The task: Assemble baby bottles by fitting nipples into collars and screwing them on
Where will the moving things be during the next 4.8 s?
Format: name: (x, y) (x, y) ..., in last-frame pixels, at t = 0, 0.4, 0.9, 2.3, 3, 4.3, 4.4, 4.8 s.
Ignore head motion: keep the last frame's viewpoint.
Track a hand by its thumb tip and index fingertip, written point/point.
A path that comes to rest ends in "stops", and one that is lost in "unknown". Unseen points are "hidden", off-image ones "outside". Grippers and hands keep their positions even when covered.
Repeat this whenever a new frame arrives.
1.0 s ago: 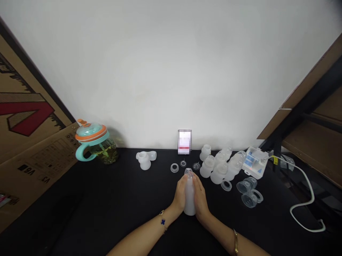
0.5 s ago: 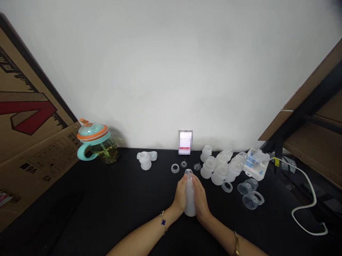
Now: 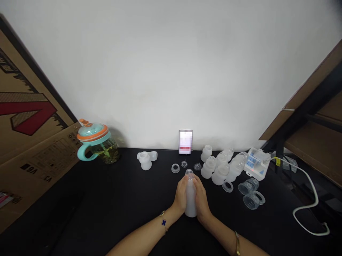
frosted baby bottle with clear cap: (190, 194) (190, 194) (189, 191) (184, 182) (184, 182) (186, 181) (186, 182) (189, 186)
left hand: (187, 175)/(194, 178) (187, 175)/(193, 178) (184, 172)/(191, 177) (176, 163)/(185, 162) (176, 163)/(183, 162) (180, 166)/(185, 166) (181, 166)/(186, 166) (186, 173)/(189, 167)
right hand: (194, 178)/(189, 175) (193, 178)/(189, 177) (192, 180)/(190, 174) (185, 184)/(179, 185) (185, 184)/(180, 185) (187, 182)/(182, 184) (187, 183)/(182, 184) (187, 186)/(184, 176)

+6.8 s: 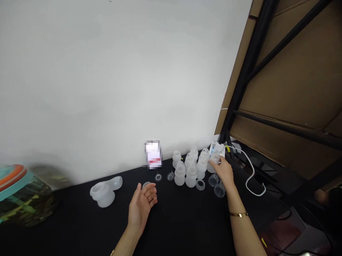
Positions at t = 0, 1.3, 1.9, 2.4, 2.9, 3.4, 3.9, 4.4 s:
clear silicone nipple: (170, 176) (170, 176) (170, 176) (170, 178) (160, 187) (158, 181) (157, 181) (160, 185)
left hand: (141, 182)/(154, 185) (148, 183)/(150, 185) (146, 186)/(148, 181) (151, 189)/(152, 185) (150, 189)/(148, 179) (149, 183)/(146, 176) (140, 180)/(146, 177) (149, 185)/(150, 176)
right hand: (211, 160)/(215, 158) (213, 163)/(217, 157) (169, 192)/(161, 188) (169, 190)/(163, 180) (167, 192)/(158, 185) (159, 188)/(161, 174) (161, 182)/(159, 177) (161, 188)/(162, 183)

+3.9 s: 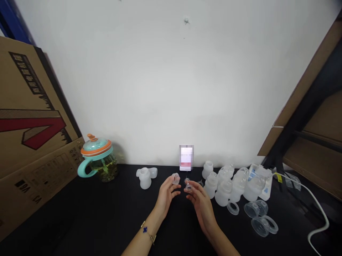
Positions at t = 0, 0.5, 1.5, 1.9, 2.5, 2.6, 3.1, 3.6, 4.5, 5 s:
translucent screw collar: (176, 178) (181, 182) (186, 191) (188, 195) (189, 195) (188, 195) (190, 200) (190, 202) stops
clear silicone nipple: (188, 184) (190, 189) (190, 197) (190, 198) (189, 197) (189, 197) (190, 200) stops
left hand: (173, 178)/(177, 177) (181, 185)/(181, 178) (188, 195)/(188, 186) (188, 198)/(189, 188) (190, 201)/(191, 191) (190, 200)/(191, 191) (191, 206)/(193, 195) (189, 200)/(192, 196) (189, 197)/(191, 198) (188, 195)/(190, 197)
right hand: (192, 186)/(190, 182) (191, 193)/(192, 188) (191, 193)/(189, 191) (191, 187)/(188, 189) (188, 191)/(186, 190) (188, 191)/(186, 190) (190, 188)/(187, 191) (188, 190)/(186, 192) stops

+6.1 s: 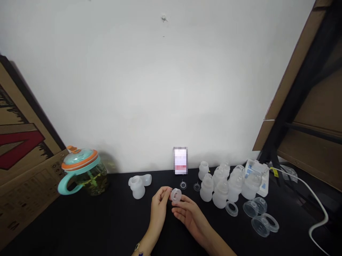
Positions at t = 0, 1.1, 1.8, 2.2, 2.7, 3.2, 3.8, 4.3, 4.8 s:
translucent screw collar: (176, 196) (180, 196) (182, 193) (180, 195) stops
clear silicone nipple: (176, 194) (180, 195) (182, 190) (180, 191) (180, 193) stops
left hand: (171, 189)/(173, 192) (173, 188)/(175, 193) (183, 199)/(184, 198) (180, 197)/(182, 199) (180, 200)/(181, 201) (180, 198)/(179, 204) (180, 198)/(176, 206) stops
right hand: (177, 201)/(175, 197) (178, 199)/(178, 199) (180, 195)/(180, 195) (180, 198)/(177, 197) (182, 199)/(179, 196) (182, 199)/(180, 202) (181, 199)/(181, 205) (181, 199)/(181, 205) (180, 199)/(182, 208)

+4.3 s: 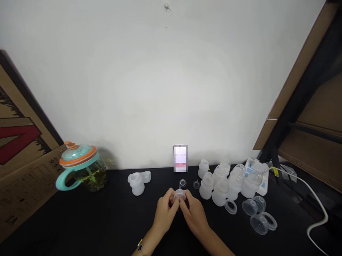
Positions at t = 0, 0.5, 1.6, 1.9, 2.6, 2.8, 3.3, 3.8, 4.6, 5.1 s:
left hand: (179, 196)/(176, 204) (178, 197)/(176, 204) (180, 195)/(181, 199) (180, 195)/(181, 194) (181, 195)/(181, 203) (181, 195)/(180, 203) (180, 196)/(179, 203) (180, 196)/(178, 205) (180, 196)/(181, 202) (180, 197)/(180, 202)

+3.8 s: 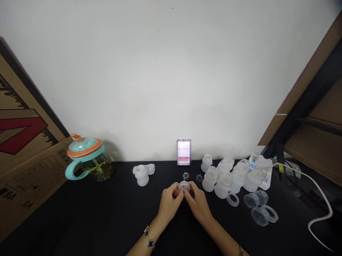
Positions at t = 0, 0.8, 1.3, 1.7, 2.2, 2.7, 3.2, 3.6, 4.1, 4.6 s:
right hand: (184, 189)/(184, 192) (184, 189)/(183, 190) (184, 189)/(185, 194) (184, 190)/(188, 196) stops

